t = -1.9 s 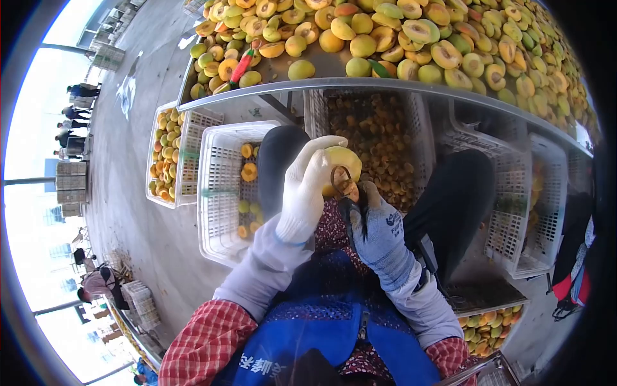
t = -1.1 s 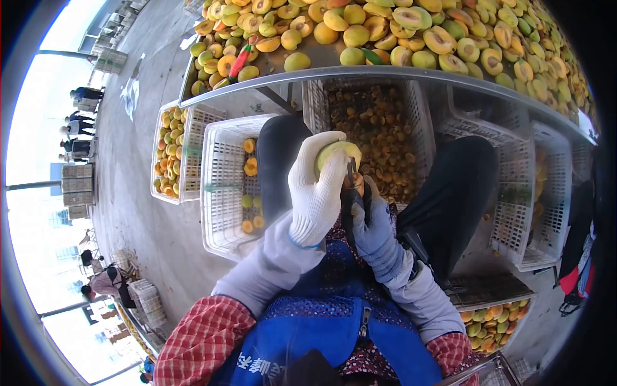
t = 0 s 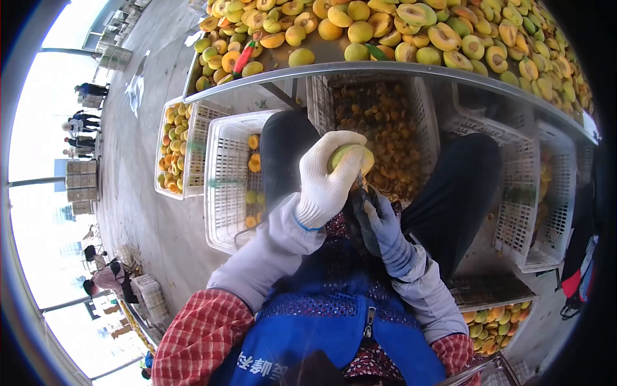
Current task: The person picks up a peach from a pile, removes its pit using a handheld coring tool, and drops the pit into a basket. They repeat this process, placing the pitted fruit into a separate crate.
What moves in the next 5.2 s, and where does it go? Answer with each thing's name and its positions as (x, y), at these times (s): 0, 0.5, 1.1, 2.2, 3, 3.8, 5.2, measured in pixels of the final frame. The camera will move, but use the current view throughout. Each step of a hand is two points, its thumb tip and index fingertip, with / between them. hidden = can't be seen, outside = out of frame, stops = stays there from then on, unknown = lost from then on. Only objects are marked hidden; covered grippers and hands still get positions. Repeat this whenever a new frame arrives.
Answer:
wooden-handled coring tool: (361, 185) (356, 194) (371, 177) (364, 129) (356, 180) (379, 168) (493, 181)
green peach half: (351, 160) (353, 164) (331, 165) hidden hidden hidden hidden
yellow-green peach half: (301, 58) (301, 58) (301, 58) (342, 103) (349, 149) (325, 160) hidden
left hand: (360, 153)/(360, 142) (367, 159)/(369, 148) (314, 142)/(335, 147) (320, 86)/(355, 87) (354, 136)/(364, 138) (308, 130)/(333, 142) (276, 105)/(274, 103)
right hand: (359, 205)/(355, 180) (360, 193)/(344, 203) (380, 177)/(358, 201) (360, 148)/(364, 133) (356, 203)/(347, 186) (389, 161)/(366, 164) (474, 203)/(431, 207)

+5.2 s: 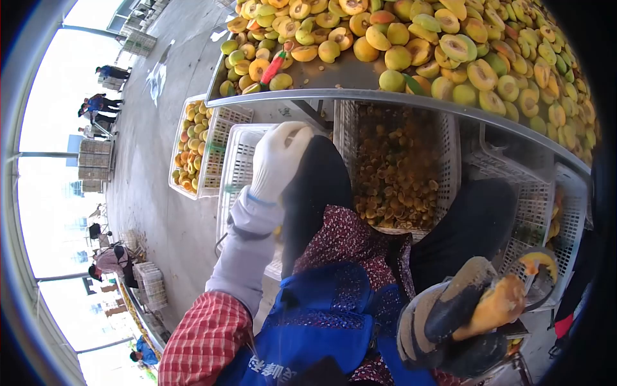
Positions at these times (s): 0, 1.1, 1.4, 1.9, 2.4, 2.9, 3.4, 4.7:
wooden-handled coring tool: (503, 299) (461, 189) (417, 201) (429, 225) (400, 227) (381, 238) (384, 245) (390, 230)
yellow-green peach half: (391, 81) (382, 68) (388, 191) (376, 229) (366, 219) (374, 230) (374, 228) (360, 259)
left hand: (306, 134)/(304, 130) (389, 89)/(373, 50) (370, 206)/(392, 152) (368, 200)/(388, 193) (345, 187)/(377, 192) (363, 210)/(386, 204) (371, 211)/(384, 205) (386, 240)/(395, 218)
right hand: (481, 315)/(447, 307) (454, 197)/(432, 203) (411, 220)/(407, 212) (404, 237)/(418, 218) (389, 241)/(395, 222) (370, 258)/(381, 239) (373, 265)/(393, 235) (378, 255)/(380, 220)

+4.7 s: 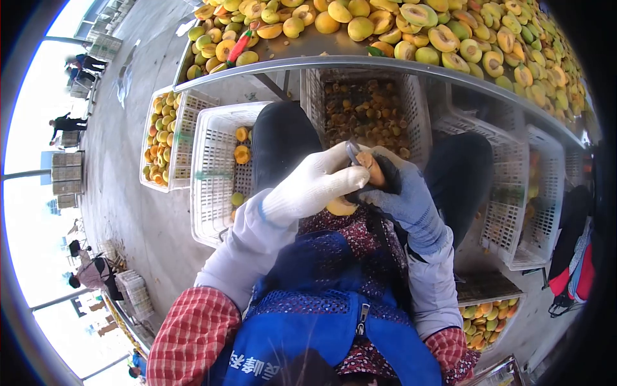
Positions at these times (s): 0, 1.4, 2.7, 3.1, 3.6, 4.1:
wooden-handled coring tool: (367, 165) (351, 191) (349, 196) (338, 197) (335, 212) (328, 224)
yellow-green peach half: (340, 201) (337, 167) (346, 164) (338, 167) (331, 184) (323, 189)
left hand: (365, 173)/(370, 159) (334, 154)/(349, 156) (350, 155)/(355, 165) (341, 154)/(352, 164) (335, 167)/(348, 178) (335, 183)/(342, 187)
right hand: (359, 192)/(356, 156) (341, 213)/(355, 180) (340, 205)/(332, 193) (344, 194)/(329, 207) (346, 203)/(337, 236) (336, 212)/(324, 238)

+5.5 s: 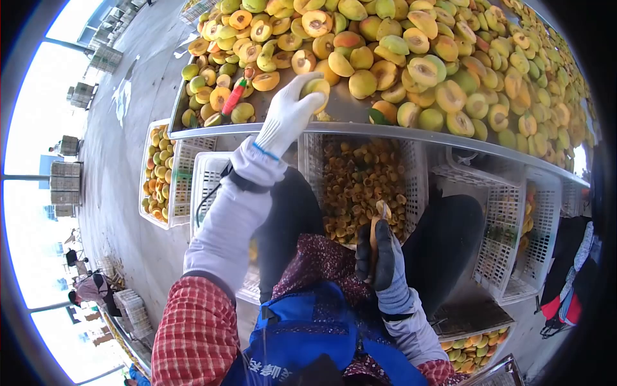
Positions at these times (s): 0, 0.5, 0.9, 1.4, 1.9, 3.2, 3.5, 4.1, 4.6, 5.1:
wooden-handled coring tool: (378, 223) (336, 243) (327, 264) (341, 265) (348, 270) (334, 284) (353, 275) (362, 212) (360, 209) (327, 256)
yellow peach half: (315, 93) (316, 220) (322, 241) (334, 247) (336, 253) (328, 242) (222, 209) hidden hidden hidden
orange peach half: (266, 81) (266, 81) (266, 81) (266, 81) (266, 81) (266, 81) (266, 81) (295, 95) (317, 221) (322, 237)
left hand: (322, 96)/(317, 77) (294, 203)/(322, 204) (312, 237)/(323, 232) (337, 247)/(344, 241) (344, 252)/(352, 245) (313, 224)/(332, 234) (224, 206)/(223, 201) (302, 109)/(293, 84) (312, 207)/(322, 200) (304, 237)/(314, 225)
right hand: (384, 224)/(365, 235) (333, 259)/(336, 244) (321, 281)/(327, 265) (334, 283)/(341, 258) (338, 288)/(344, 263) (353, 275)/(333, 298) (367, 266)/(344, 288) (366, 210)/(349, 224) (344, 222)/(353, 212) (324, 272)/(329, 256)

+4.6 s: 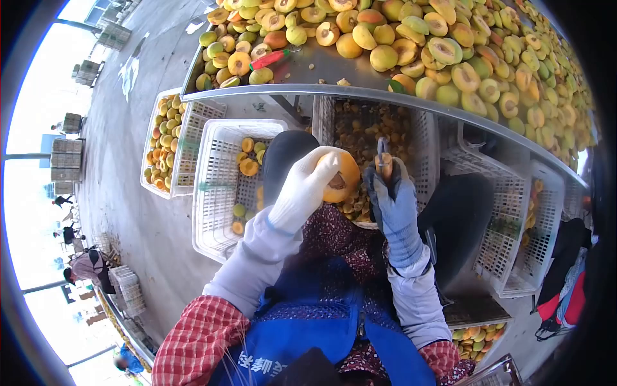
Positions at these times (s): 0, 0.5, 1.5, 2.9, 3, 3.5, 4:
wooden-handled coring tool: (385, 163) (349, 211) (363, 227) (362, 237) (367, 234) (364, 245) (373, 238)
orange peach half: (338, 177) (344, 191) (354, 208) (363, 212) (361, 212) (365, 220) (368, 218)
left hand: (338, 155)/(344, 155) (328, 185)/(338, 176) (370, 209)/(366, 197) (373, 212)/(373, 202) (367, 209)/(370, 198) (372, 218)/(379, 207) (379, 221)/(378, 202)
right hand: (368, 174)/(376, 167) (344, 229)/(350, 212) (357, 241)/(346, 231) (360, 242)/(350, 237) (357, 251)/(362, 232) (366, 247)/(352, 256) (363, 254)/(373, 231)

